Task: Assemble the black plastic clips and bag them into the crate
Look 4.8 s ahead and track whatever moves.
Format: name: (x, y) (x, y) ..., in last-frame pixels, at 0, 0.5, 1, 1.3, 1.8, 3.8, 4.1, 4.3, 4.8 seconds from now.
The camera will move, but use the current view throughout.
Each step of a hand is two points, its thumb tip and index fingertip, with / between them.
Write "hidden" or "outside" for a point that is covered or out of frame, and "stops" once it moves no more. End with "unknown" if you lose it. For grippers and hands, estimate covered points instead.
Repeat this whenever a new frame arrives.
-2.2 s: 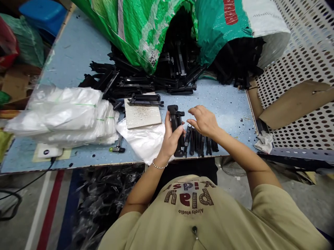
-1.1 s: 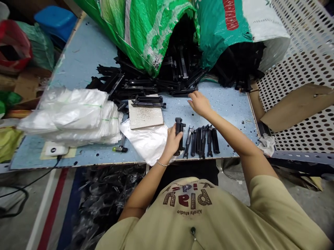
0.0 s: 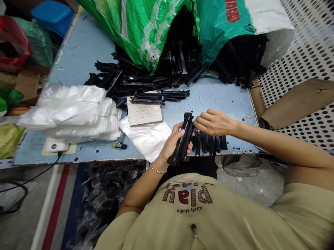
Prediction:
black plastic clip: (191, 136) (191, 136) (191, 136) (191, 136) (191, 136) (191, 136) (190, 133) (188, 131) (179, 134)
black plastic clip: (182, 139) (175, 136) (181, 157) (167, 165) (160, 163) (135, 170) hidden hidden hidden
left hand: (186, 128)/(186, 123) (178, 127)/(175, 118) (181, 145)/(181, 140) (166, 152)/(174, 150) (168, 159)/(156, 144) (138, 190)/(145, 180) unknown
right hand: (196, 124)/(197, 129) (187, 146)/(191, 145) (182, 177)/(190, 168) (181, 171)/(179, 157) (171, 179)/(171, 163) (159, 190)/(156, 166) (183, 149)/(186, 133) (186, 144)/(187, 129) (184, 140)/(177, 135)

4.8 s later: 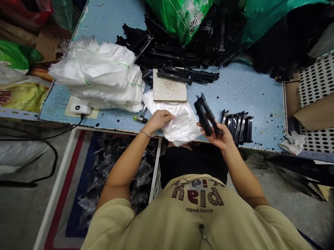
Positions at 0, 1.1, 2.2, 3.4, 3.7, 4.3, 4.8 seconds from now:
black plastic clip: (207, 116) (192, 134) (191, 133) (173, 132) (133, 166) hidden hidden
black plastic clip: (226, 122) (226, 122) (226, 122) (226, 122) (226, 124) (215, 121) (200, 130)
clear plastic bag: (178, 124) (177, 123) (178, 123) (170, 127) (133, 160) hidden hidden
left hand: (174, 118)/(171, 121) (169, 118)/(170, 118) (161, 126)/(169, 113) (189, 154)/(189, 149) (146, 160)/(144, 156) (181, 127)/(179, 128) (176, 119)/(174, 121)
right hand: (213, 122)/(203, 117) (195, 136)/(186, 140) (197, 132)/(186, 140) (187, 149)/(182, 138) (214, 133)/(219, 123) (214, 133)/(217, 128) (205, 135)/(197, 140)

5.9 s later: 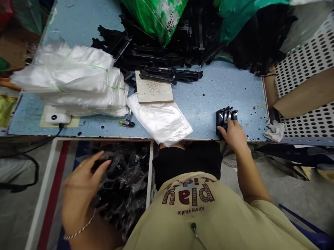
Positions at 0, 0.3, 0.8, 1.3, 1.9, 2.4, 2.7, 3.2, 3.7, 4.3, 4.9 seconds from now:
black plastic clip: (222, 122) (208, 122) (199, 115) (181, 133) (183, 125) (164, 134) (169, 130) (115, 173) hidden hidden hidden
black plastic clip: (233, 117) (233, 117) (233, 117) (233, 117) (233, 117) (233, 117) (233, 117) (233, 117) (232, 121) (196, 124) (187, 117)
clear plastic bag: hidden (165, 123) (167, 123) (166, 123) (176, 119) (162, 130) (171, 123) (123, 163) hidden hidden hidden
left hand: (111, 160)/(108, 153) (153, 137)/(153, 133) (165, 125)/(166, 127) (157, 122)/(163, 121) (165, 137)/(171, 126) (175, 148)/(183, 141) (183, 154)/(178, 135) (132, 159)/(129, 155) unknown
right hand: (218, 126)/(222, 120) (219, 121)/(208, 112) (204, 128)/(204, 123) (189, 137)/(184, 143) (192, 128)/(181, 137) (182, 142)/(182, 142) (180, 139)/(179, 137) (201, 135)/(198, 131) (225, 127)/(236, 122) (204, 137)/(197, 135) (198, 128)/(191, 128)

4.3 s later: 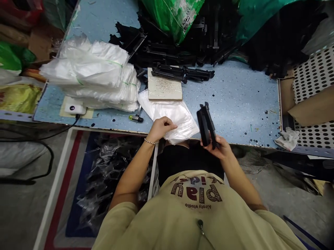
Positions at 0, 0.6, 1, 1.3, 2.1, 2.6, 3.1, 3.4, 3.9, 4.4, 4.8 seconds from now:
black plastic clip: (207, 125) (199, 117) (189, 133) (174, 128) hidden hidden hidden hidden hidden hidden hidden
black plastic clip: (201, 74) (201, 74) (201, 74) (201, 74) (201, 74) (207, 81) (222, 106) (221, 112) (212, 105) (228, 123) (240, 108)
black plastic clip: (169, 73) (169, 73) (169, 73) (169, 73) (169, 73) (169, 73) (169, 73) (169, 73) (169, 73) (167, 70) (190, 97)
left hand: (177, 126)/(172, 127) (166, 122)/(168, 123) (173, 131)/(182, 117) (186, 147)/(191, 133) unknown
right hand: (212, 138)/(204, 135) (206, 129)/(198, 129) (196, 133)/(185, 142) (183, 140)/(181, 137) (191, 117)/(188, 114) (204, 86)/(204, 93) (226, 106)/(225, 99) (221, 106)/(219, 107) (208, 121)/(207, 128) (177, 78)/(176, 66) (205, 94)/(201, 95)

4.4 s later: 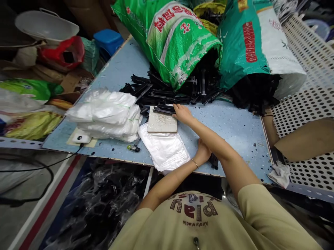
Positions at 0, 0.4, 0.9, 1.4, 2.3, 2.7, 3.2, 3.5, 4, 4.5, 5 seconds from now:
black plastic clip: (214, 160) (225, 146) stops
black plastic clip: (165, 109) (182, 135) (194, 142) (205, 148) (218, 151) stops
black plastic clip: hidden hidden hidden (202, 88) (197, 139) (187, 138) (195, 147) (197, 147) (185, 133) (206, 156) (206, 156)
black plastic clip: hidden hidden hidden hidden (212, 97) (212, 97) (212, 97) (212, 97) (212, 97) (209, 98) (198, 141)
left hand: (215, 143)/(210, 141) (187, 134)/(179, 123) unknown
right hand: (174, 114)/(173, 105) (193, 133)/(192, 132) (189, 154)/(192, 153) (199, 101)/(201, 101) (210, 127)/(207, 132) (198, 142)/(197, 147) (195, 162)/(203, 160) (193, 145)/(200, 158) (190, 138)/(192, 148) (206, 104)/(208, 101) (205, 131)/(209, 132)

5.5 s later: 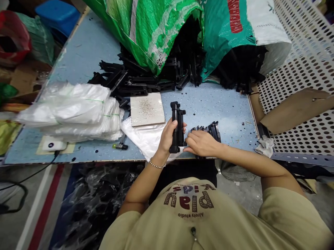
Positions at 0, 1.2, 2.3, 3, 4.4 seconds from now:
black plastic clip: (214, 131) (214, 131) (214, 131) (224, 124) (213, 131)
black plastic clip: (206, 130) (206, 130) (206, 130) (217, 131) (207, 136)
black plastic clip: (197, 131) (197, 131) (197, 131) (208, 133) (202, 136)
black plastic clip: (176, 127) (196, 140) stops
black plastic clip: hidden (179, 107) (184, 140) (185, 145) (169, 152)
clear plastic bag: hidden (152, 140) (152, 140) (152, 140) (154, 148)
left hand: (176, 119)/(181, 123) (183, 104)/(179, 99) (191, 140)/(189, 136) (186, 128)/(196, 138) (152, 142)/(150, 144)
right hand: (183, 151)/(189, 144) (186, 117)/(186, 104) (186, 157)/(193, 165) (213, 138)/(212, 123) (179, 155)/(171, 168)

